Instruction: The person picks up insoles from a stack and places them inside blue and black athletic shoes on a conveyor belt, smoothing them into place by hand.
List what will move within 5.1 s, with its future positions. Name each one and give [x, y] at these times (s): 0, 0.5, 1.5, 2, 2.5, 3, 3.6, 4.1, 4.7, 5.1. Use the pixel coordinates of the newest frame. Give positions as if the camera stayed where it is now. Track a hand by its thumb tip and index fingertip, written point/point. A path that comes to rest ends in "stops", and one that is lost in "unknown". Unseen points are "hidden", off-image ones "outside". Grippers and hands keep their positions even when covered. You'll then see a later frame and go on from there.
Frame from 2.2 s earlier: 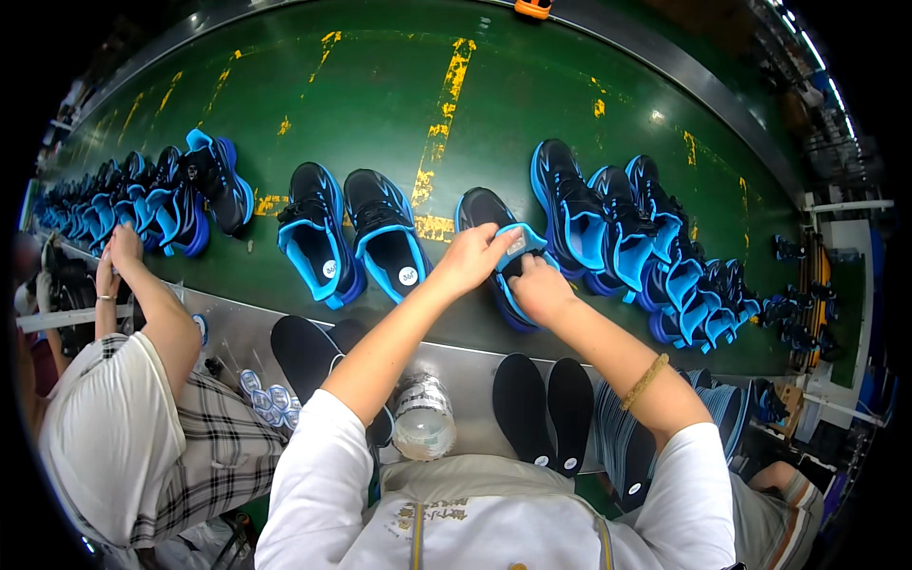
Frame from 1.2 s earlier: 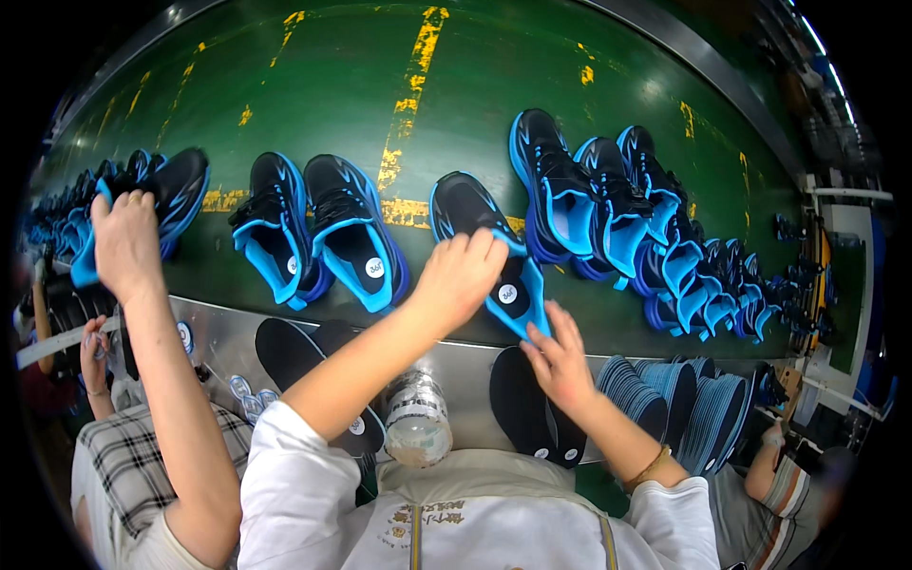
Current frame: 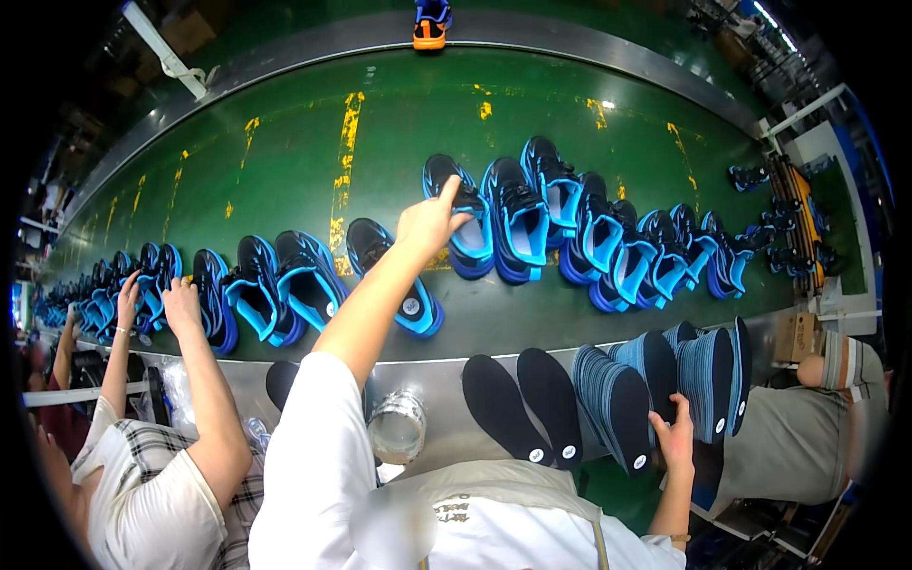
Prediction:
black and blue athletic shoe: [460, 217] [477, 272] [467, 265] [466, 267] [464, 271] [466, 270] [471, 275] [472, 269] stops
black and blue athletic shoe: [514, 218] [514, 218] [514, 218] [514, 218] [514, 218] [514, 218] [514, 218] [514, 218] [522, 229] [567, 268]
black and blue athletic shoe: [551, 188] [551, 188] [551, 188] [551, 188] [551, 188] [551, 188] [551, 188] [551, 188] [563, 210] [615, 256]
black and blue athletic shoe: [591, 232] [591, 232] [591, 232] [591, 232] [591, 232] [591, 232] [591, 232] [629, 231] [649, 222] [649, 222]
black insole with blue underside: [661, 378] [567, 339] [491, 291] [481, 285] [479, 289] [488, 285] [472, 284] [478, 286] [468, 286] [468, 286]
left hand: [469, 213]/[451, 187] [469, 247]/[454, 250] [480, 260]/[466, 254] [474, 240]/[472, 257] [475, 244]/[468, 261] [472, 276]/[463, 258] [441, 259]/[438, 252] [485, 232]/[475, 242] [530, 192]/[511, 196] [556, 227]/[544, 249]
right hand: [654, 416]/[673, 396] [584, 332]/[583, 334] [501, 311]/[508, 296] [490, 293]/[492, 291] [492, 302]/[499, 300] [507, 332]/[513, 322] [561, 285]/[564, 268] [634, 266]/[643, 259] [583, 257]/[590, 242] [689, 391]/[700, 371]

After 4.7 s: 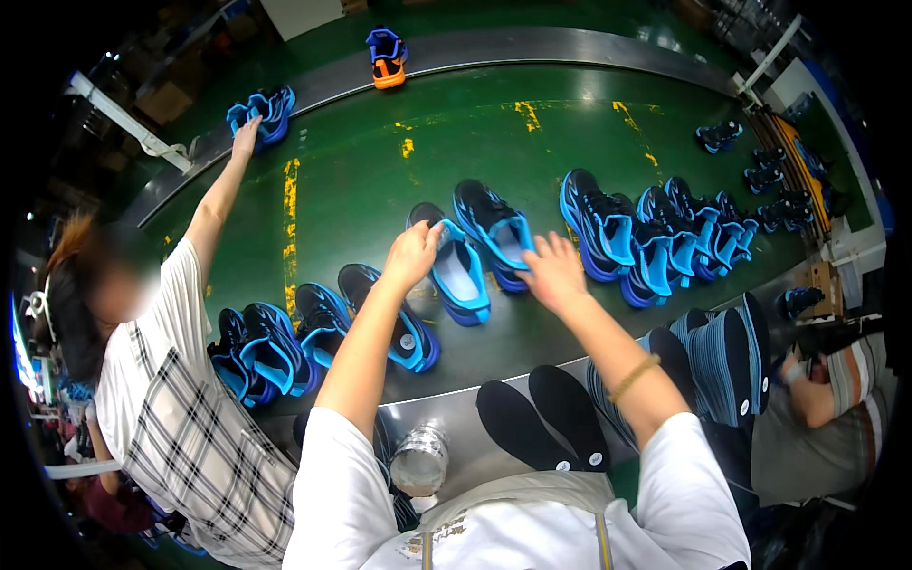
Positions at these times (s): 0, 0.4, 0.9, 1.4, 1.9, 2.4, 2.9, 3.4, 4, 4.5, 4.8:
black and blue athletic shoe: [450, 264] [505, 294] [510, 293] [520, 294] [520, 299] [518, 297] [519, 300] [519, 297] [521, 276] stops
black and blue athletic shoe: [494, 232] [563, 266] stops
black insole with blue underside: [673, 368] [673, 363] [675, 396] [529, 302] [537, 308] [534, 306] [536, 308] [541, 318] [501, 304] stops
black insole with blue underside: hidden hidden hidden hidden hidden hidden hidden hidden [727, 309] [724, 316] [626, 304]
left hand: [444, 226]/[433, 233] [480, 255]/[475, 280] [486, 259]/[478, 276] [511, 264]/[506, 286] [517, 270]/[506, 290] [511, 271]/[505, 287] [513, 271]/[501, 265] [527, 304]/[522, 294] [423, 242]/[423, 246] [593, 278]/[572, 250] [560, 230]/[548, 252]
right hand: [522, 277]/[529, 259] [662, 405]/[673, 380] [670, 437]/[689, 417] [542, 317]/[543, 311] [554, 333]/[558, 321] [539, 322]/[540, 317] [548, 331]/[550, 324] [570, 368]/[567, 349] [685, 360]/[689, 340] [726, 353]/[729, 338] [634, 302]/[631, 305]

